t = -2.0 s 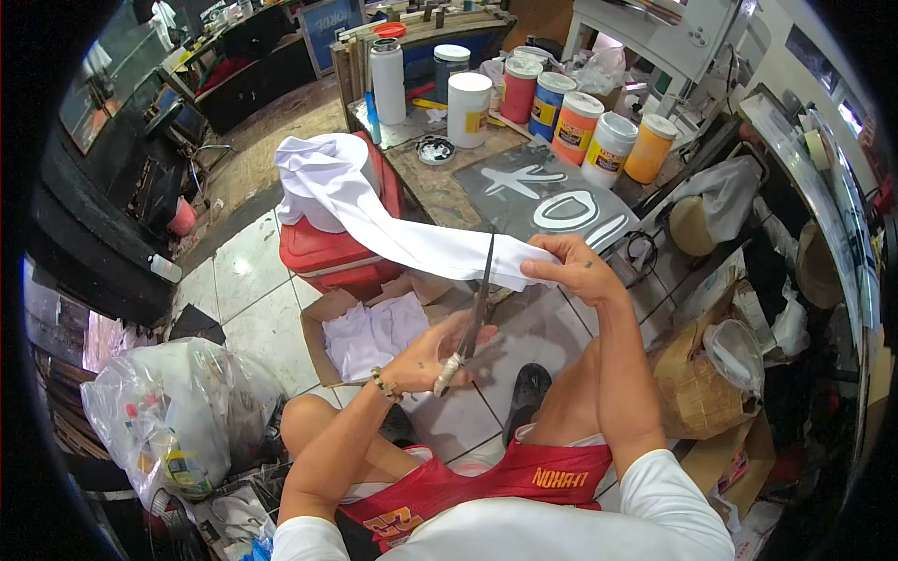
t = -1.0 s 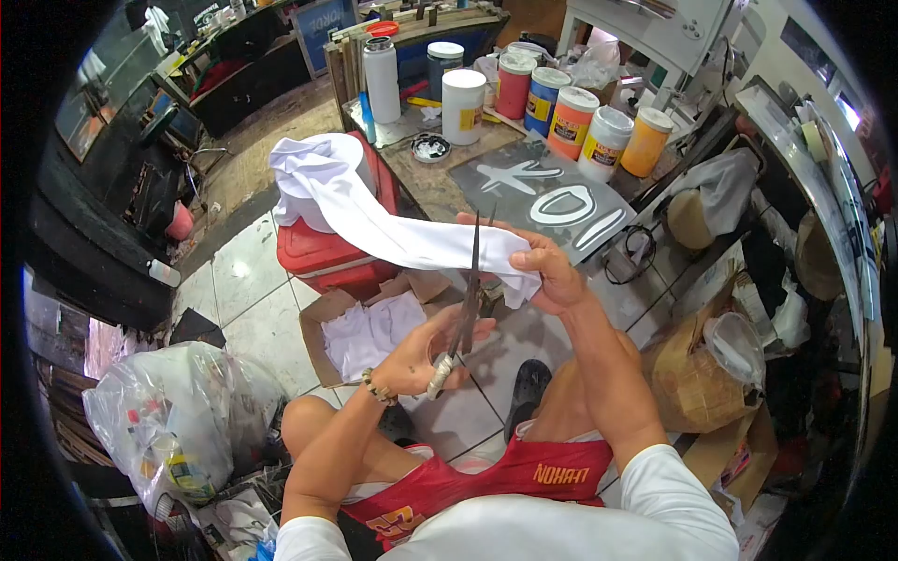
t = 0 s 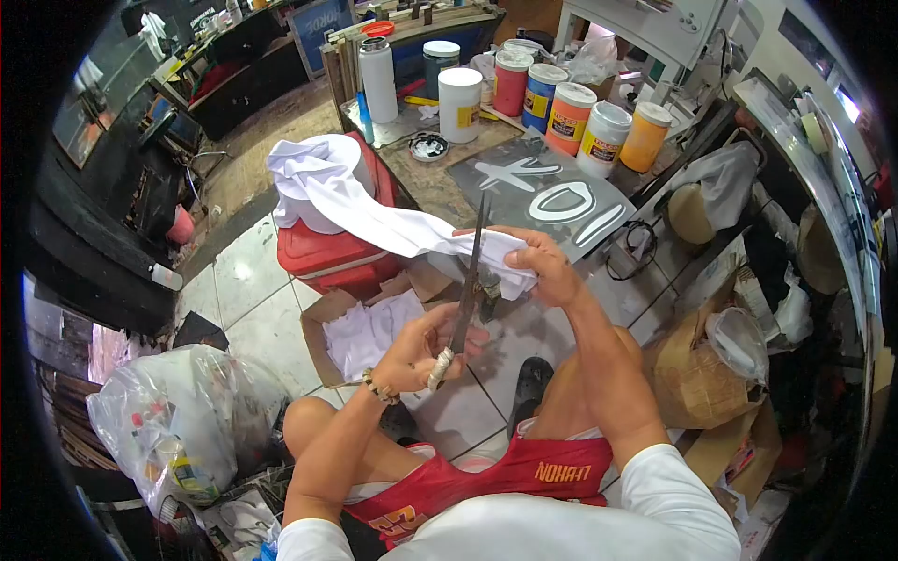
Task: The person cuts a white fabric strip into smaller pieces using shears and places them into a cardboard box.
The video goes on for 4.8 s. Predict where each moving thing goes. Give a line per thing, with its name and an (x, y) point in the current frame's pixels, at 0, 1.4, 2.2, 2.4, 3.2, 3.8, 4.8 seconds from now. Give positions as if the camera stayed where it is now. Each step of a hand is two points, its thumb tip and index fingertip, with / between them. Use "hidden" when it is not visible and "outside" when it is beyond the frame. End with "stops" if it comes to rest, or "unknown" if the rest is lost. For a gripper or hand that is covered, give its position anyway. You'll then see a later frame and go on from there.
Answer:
large metal shears with wrapped handle: (466, 302) (394, 248) (308, 232) (288, 228) (272, 232) (272, 250) (445, 288)
long white fabric strip: (393, 229) (345, 225) (374, 236) (354, 253) (347, 247) (324, 275) (375, 241)
bunch of cut white fabric pieces: (515, 280) (422, 308) hidden hidden hidden hidden hidden
left hand: (461, 363)/(472, 309) (418, 302)/(395, 262) (325, 279)/(303, 257) (321, 265)/(296, 245) (298, 264)/(281, 248) (299, 273)/(286, 256) (459, 339)/(461, 291)
right hand: (510, 258)/(471, 235) (436, 295)/(422, 276) (472, 269)/(464, 254) (417, 335)/(403, 336) (396, 335)/(380, 326) (418, 266)/(409, 253) (504, 241)/(506, 211)

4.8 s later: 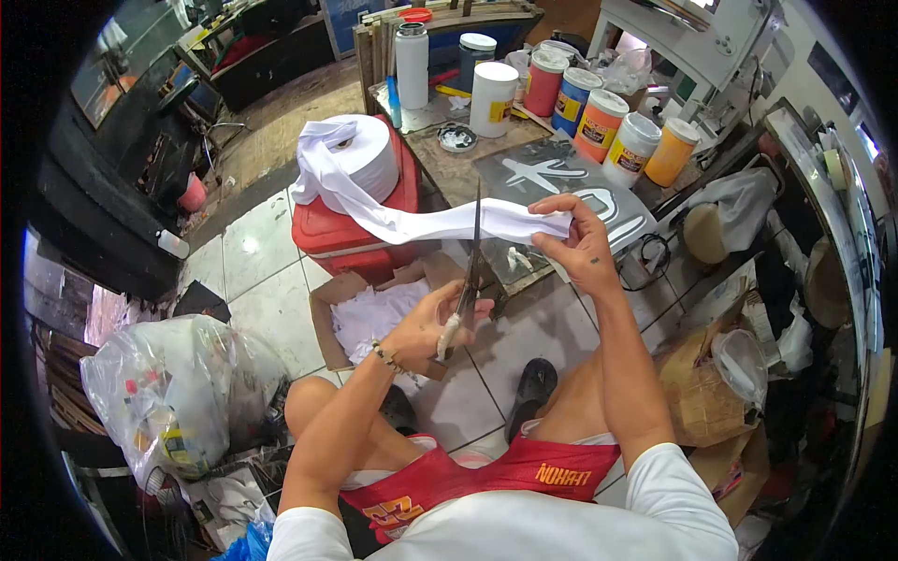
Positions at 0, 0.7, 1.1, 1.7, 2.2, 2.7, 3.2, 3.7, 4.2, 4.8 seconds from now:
large metal shears with wrapped handle: (470, 280) (483, 294) (486, 299) (496, 304) (495, 297) (494, 295) (493, 292) (488, 298) (493, 292) (482, 295)
long white fabric strip: (404, 226) (421, 222) (428, 224) (441, 221) (433, 221) (431, 217) (433, 220) (433, 227) (417, 214) (417, 222)
left hand: (480, 333)/(484, 285) (478, 343)/(486, 303) (477, 362)/(486, 306) (492, 367)/(497, 315) (490, 350)/(498, 310) (476, 303)/(497, 306) (482, 328)/(494, 302) (480, 357)/(494, 299) (486, 360)/(495, 304) (478, 322)/(491, 301)
right hand: (535, 239)/(540, 209) (560, 212)/(542, 222) (558, 233)/(548, 244) (533, 250)/(522, 238) (521, 250)/(516, 242) (518, 253)/(514, 250) (521, 257)/(516, 247) (515, 267)/(494, 209) (524, 269)/(491, 233) (512, 281)/(481, 248)

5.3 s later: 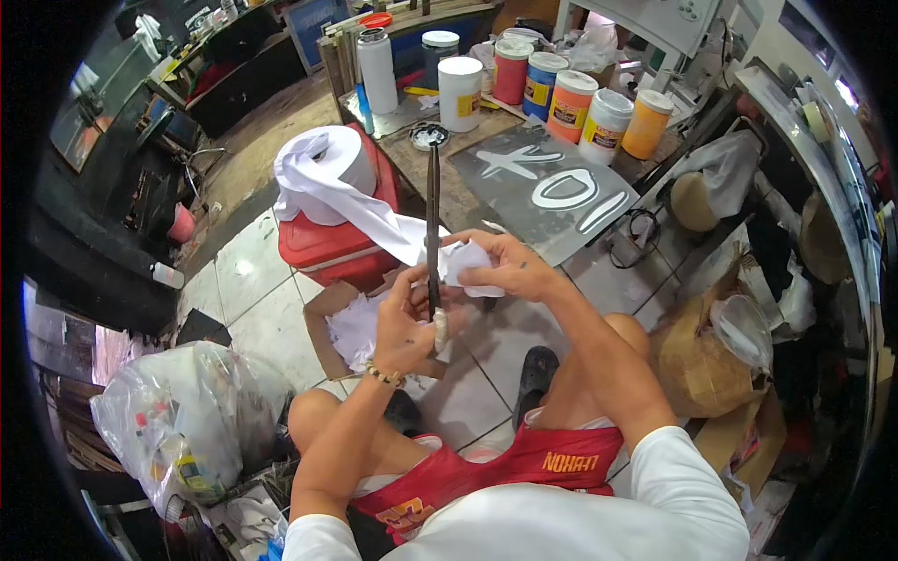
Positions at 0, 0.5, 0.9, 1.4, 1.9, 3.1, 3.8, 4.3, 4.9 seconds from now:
large metal shears with wrapped handle: (434, 259) (359, 233) (336, 250) (475, 305) (449, 282) (474, 300) (475, 294) (477, 285) (473, 285)
long white fabric strip: (372, 220) (387, 237) (387, 229) (406, 207) (395, 219) (410, 222) (393, 221) stops
bunch of cut white fabric pieces: (471, 269) (374, 274) hidden hidden hidden hidden hidden hidden hidden
left hand: (463, 314)/(437, 266) (364, 282)/(352, 243) (333, 293)/(321, 263) (469, 365)/(482, 315) (461, 332)/(461, 283) (462, 310)/(475, 311) (473, 353)/(477, 293) (471, 354)/(479, 296) (475, 355)/(475, 281)
right hand: (461, 276)/(444, 245) (459, 253)/(460, 226) (475, 234)/(487, 188) (516, 204)/(523, 165) (508, 232)/(509, 168) (520, 238)/(512, 225) (497, 241)/(494, 229) (495, 238)/(496, 228) (494, 257)/(495, 244)

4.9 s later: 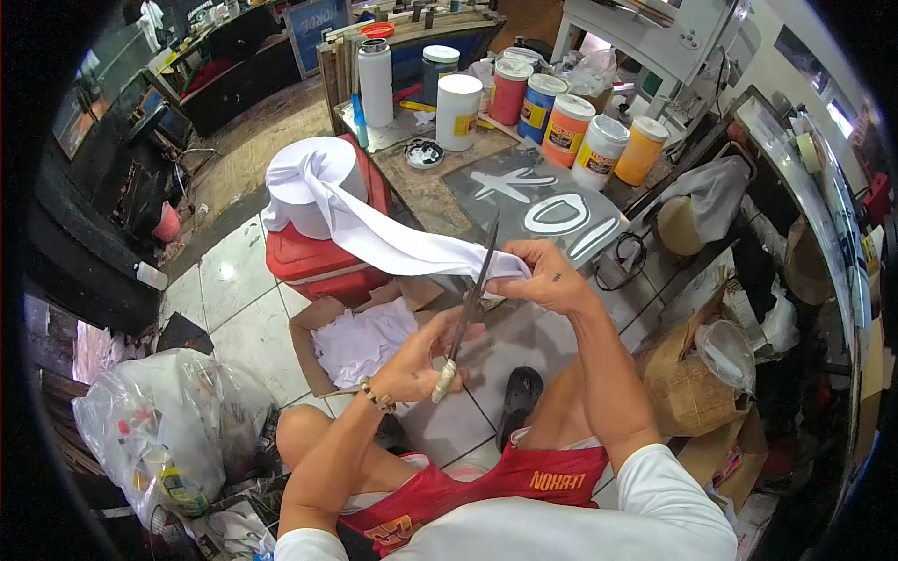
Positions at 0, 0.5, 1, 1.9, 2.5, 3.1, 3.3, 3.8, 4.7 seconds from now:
large metal shears with wrapped handle: (469, 311) (465, 315) (464, 309) (472, 316) (418, 284) (387, 252) (337, 246) (324, 252) (461, 314)
long white fabric strip: (393, 248) (393, 249) (390, 245) (402, 250) (389, 234) (355, 228) (377, 249) (393, 241) (409, 249)
bunch of cut white fabric pieces: hidden (515, 280) (505, 281) (510, 286) (477, 305) (413, 320) (353, 294) hidden hidden
left hand: (470, 381)/(470, 308) (463, 380)/(467, 306) (464, 375)/(466, 304) (465, 382)/(478, 329) (447, 332)/(424, 282) (400, 307)/(378, 265) (341, 294)/(326, 261) (344, 295)/(325, 265) (470, 357)/(470, 316)
right hand: (492, 286)/(492, 272) (498, 258)/(499, 248) (488, 272)/(493, 255) (501, 272)/(490, 251) (462, 293)/(463, 278) (411, 306)/(404, 295) (432, 274)/(438, 256) (480, 249)/(485, 227) (540, 254)/(540, 228)

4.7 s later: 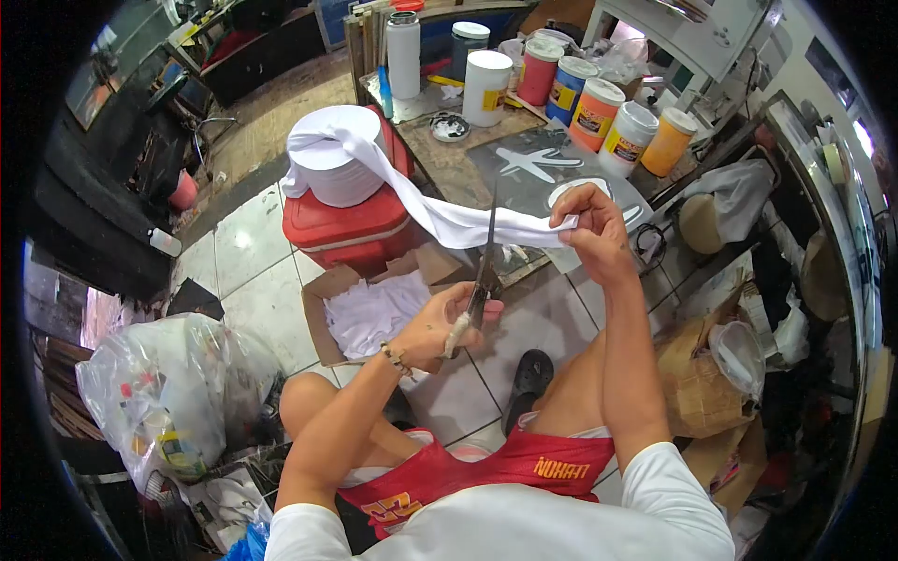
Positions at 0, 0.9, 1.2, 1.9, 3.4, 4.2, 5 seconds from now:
large metal shears with wrapped handle: (480, 288) (487, 287) (487, 290) (484, 287) (417, 230) (372, 234) (459, 270)
long white fabric strip: (432, 216) (444, 202) (432, 212) (411, 210) (396, 193) (431, 191) (429, 191)
left hand: (487, 331)/(489, 291) (478, 345)/(487, 297) (485, 356)/(492, 283) (487, 325)/(499, 291) (439, 281)/(420, 242) (395, 280)/(380, 235) (467, 318)/(470, 270)
right hand: (565, 231)/(568, 204) (530, 225)/(525, 225) (518, 247)/(518, 245) (502, 254)/(490, 239) (442, 276)/(433, 258) (532, 196)/(535, 191) (548, 225)/(549, 212)

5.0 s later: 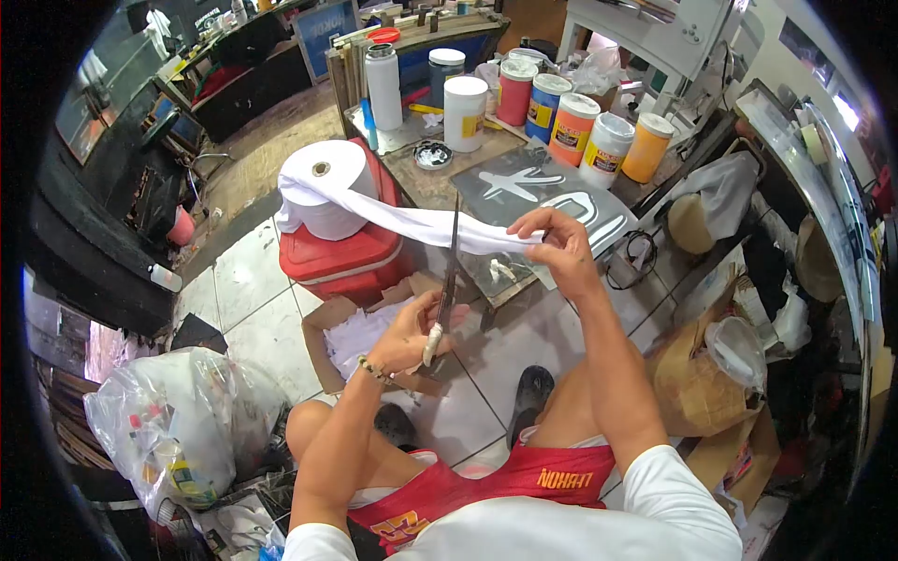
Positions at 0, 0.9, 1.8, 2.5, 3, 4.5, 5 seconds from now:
large metal shears with wrapped handle: (446, 295) (467, 301) (471, 303) (418, 266) (346, 267) (460, 298) (470, 288)
long white fabric strip: (410, 223) (405, 234) (354, 286) (325, 275) (396, 306) (364, 288) (387, 290)
left hand: (456, 340)/(457, 294) (471, 356)/(472, 307) (462, 369)/(471, 309) (449, 319)/(425, 269) (346, 298)/(337, 267) (460, 348)/(446, 296) (460, 347)/(458, 298)
right hand: (525, 245)/(525, 232) (495, 256)/(497, 253) (497, 253)/(473, 244) (447, 294)/(431, 274) (451, 270)/(450, 246) (453, 280)/(466, 298) (479, 262)/(494, 273)

